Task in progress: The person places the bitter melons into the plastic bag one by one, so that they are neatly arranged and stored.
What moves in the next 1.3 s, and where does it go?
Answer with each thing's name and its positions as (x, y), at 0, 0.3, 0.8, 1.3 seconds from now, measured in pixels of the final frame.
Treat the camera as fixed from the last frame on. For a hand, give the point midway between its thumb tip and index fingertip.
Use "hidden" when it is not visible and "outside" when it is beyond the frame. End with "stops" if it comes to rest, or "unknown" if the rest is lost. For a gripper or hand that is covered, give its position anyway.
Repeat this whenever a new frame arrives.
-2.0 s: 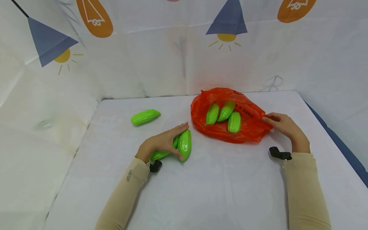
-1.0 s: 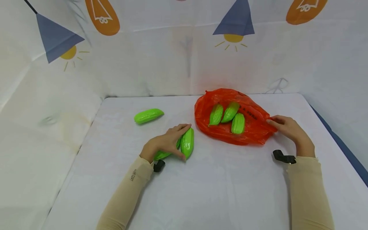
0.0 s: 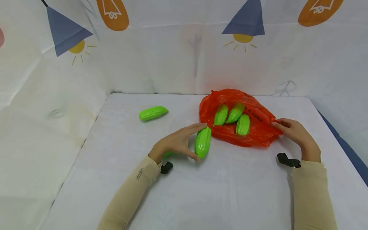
green bitter melon: (203, 142) (210, 140) (222, 132) (235, 125)
left hand: (204, 143) (212, 139) (225, 132) (239, 124)

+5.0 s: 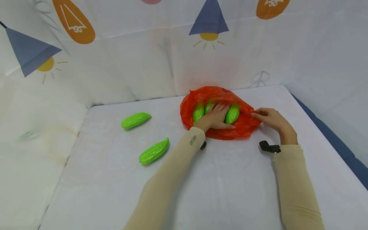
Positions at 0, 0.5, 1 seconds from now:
left hand: (235, 114) (236, 115) (217, 119)

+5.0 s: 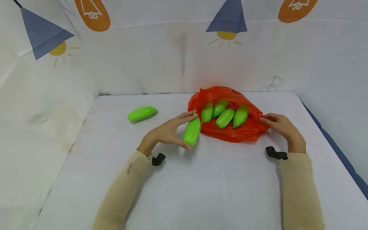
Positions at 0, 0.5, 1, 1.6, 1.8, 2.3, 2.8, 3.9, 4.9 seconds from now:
green bitter melon: (193, 131) (206, 123) (209, 123) (217, 114) (219, 111) (218, 110) (221, 105) hidden (220, 105)
left hand: (195, 133) (210, 124) (213, 124) (222, 114) (223, 111) (224, 109) (226, 104) unknown

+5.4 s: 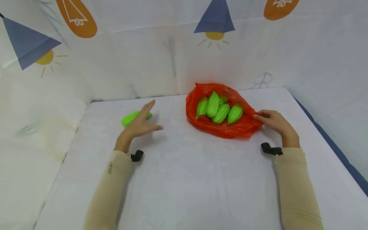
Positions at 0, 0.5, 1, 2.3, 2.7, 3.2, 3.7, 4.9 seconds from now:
green bitter melon: (134, 118) (134, 118) (132, 120) (135, 121) (142, 116) (157, 117) (182, 109) (229, 112)
left hand: (159, 114) (131, 116) (129, 119) (134, 122) (141, 117) (157, 118) (183, 111) (234, 111)

